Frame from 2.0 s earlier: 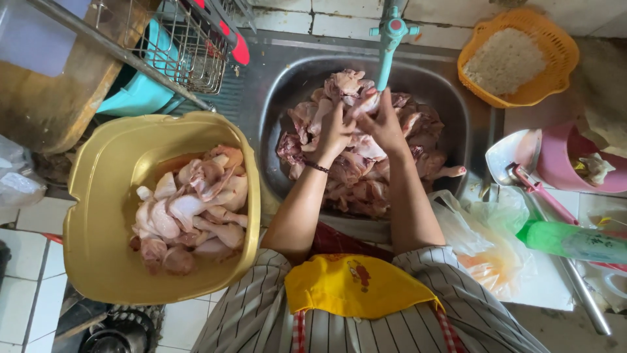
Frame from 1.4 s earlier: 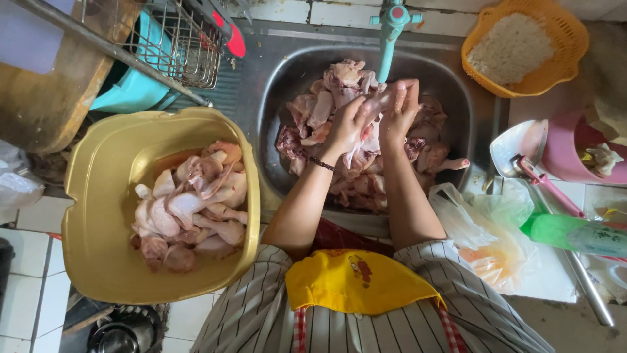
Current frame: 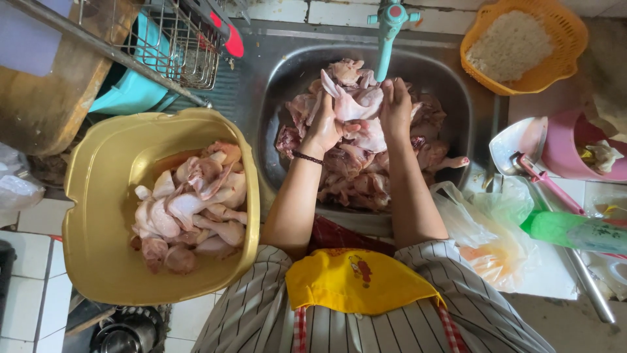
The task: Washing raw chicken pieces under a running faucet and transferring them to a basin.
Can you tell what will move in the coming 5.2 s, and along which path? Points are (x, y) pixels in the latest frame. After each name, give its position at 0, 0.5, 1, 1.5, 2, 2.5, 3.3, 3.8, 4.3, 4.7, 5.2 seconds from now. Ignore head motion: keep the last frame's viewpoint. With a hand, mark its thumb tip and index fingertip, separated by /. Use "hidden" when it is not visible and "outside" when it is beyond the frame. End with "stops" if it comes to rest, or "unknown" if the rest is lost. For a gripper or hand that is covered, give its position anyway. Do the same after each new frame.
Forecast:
raw chicken wing: (353, 104) (339, 103) (344, 93) (353, 92) (375, 103) (377, 108) (367, 105) (357, 100) (371, 115) (369, 110) (371, 117)
left hand: (331, 83)/(347, 90) (303, 79)/(341, 92) (351, 117)/(349, 94) (359, 114)/(346, 89) (376, 110)/(372, 102) (374, 105)/(370, 107) (363, 101)/(360, 98) (365, 105)/(356, 86) (352, 114)/(359, 132) (363, 127)/(358, 106) (364, 110)/(369, 109)
right hand: (386, 79)/(380, 93) (351, 101)/(354, 97) (354, 94)/(360, 84) (363, 91)/(365, 81) (391, 81)/(380, 86) (392, 81)/(383, 86) (376, 87)/(372, 88) (385, 86)/(384, 81) (409, 82)/(410, 88) (391, 86)/(391, 88) (383, 88)/(380, 83)

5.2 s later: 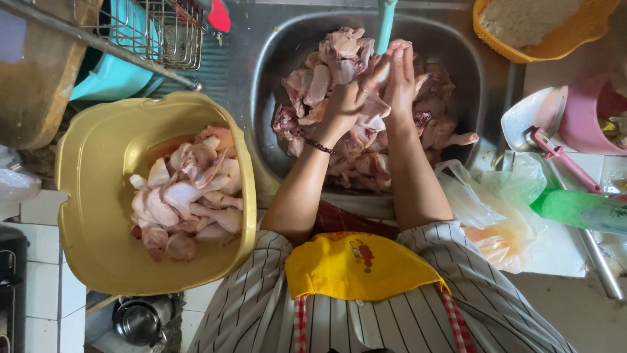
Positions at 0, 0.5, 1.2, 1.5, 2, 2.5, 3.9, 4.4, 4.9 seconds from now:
raw chicken wing: (376, 88) (360, 100) (182, 144) (230, 198) stops
raw chicken drumstick: hidden (377, 66) (375, 52) (358, 52) (376, 68) (364, 67) (361, 75) stops
left hand: (369, 81)/(374, 80) (367, 96)/(374, 97) (138, 154)/(130, 80) (248, 55)/(237, 29) (353, 51)/(344, 39) (355, 63)/(351, 54) (371, 88)/(360, 63) (370, 92)/(362, 65) (376, 96)/(361, 65)
right hand: (389, 55)/(386, 49) (382, 50)/(368, 66) (352, 88)/(365, 67) (358, 56)/(364, 39) (358, 59)/(360, 57) (368, 57)/(376, 50) (377, 62)/(376, 61) (380, 61)/(377, 67) (381, 64)/(381, 63)

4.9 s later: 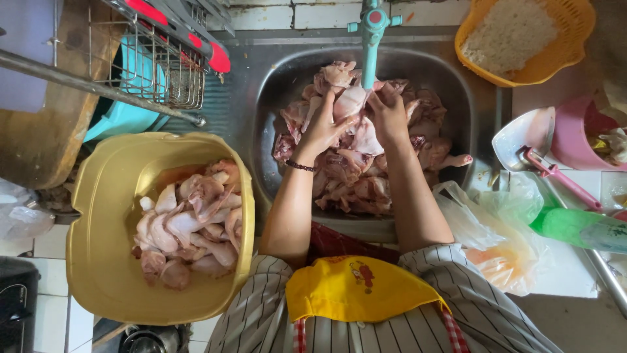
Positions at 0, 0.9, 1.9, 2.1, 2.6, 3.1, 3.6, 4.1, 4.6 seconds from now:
raw chicken drumstick: (351, 101) (371, 112) (360, 111) (358, 109) (357, 108) (358, 109) (361, 110) (363, 112) (369, 112)
left hand: (365, 119)/(350, 92) (374, 137)/(367, 91) (364, 126)/(362, 96) (358, 125)/(357, 97) (356, 123)/(357, 77) (359, 124)/(357, 79) (366, 124)/(355, 95) (367, 117)/(361, 102) (362, 121)/(358, 113)
right hand: (368, 91)/(368, 89) (380, 85)/(382, 79) (369, 91)/(374, 92) (354, 104)/(368, 98) (362, 95)/(370, 96) (366, 92)/(374, 95) (366, 88)/(371, 92) (375, 86)/(369, 87) (380, 82)/(376, 76)

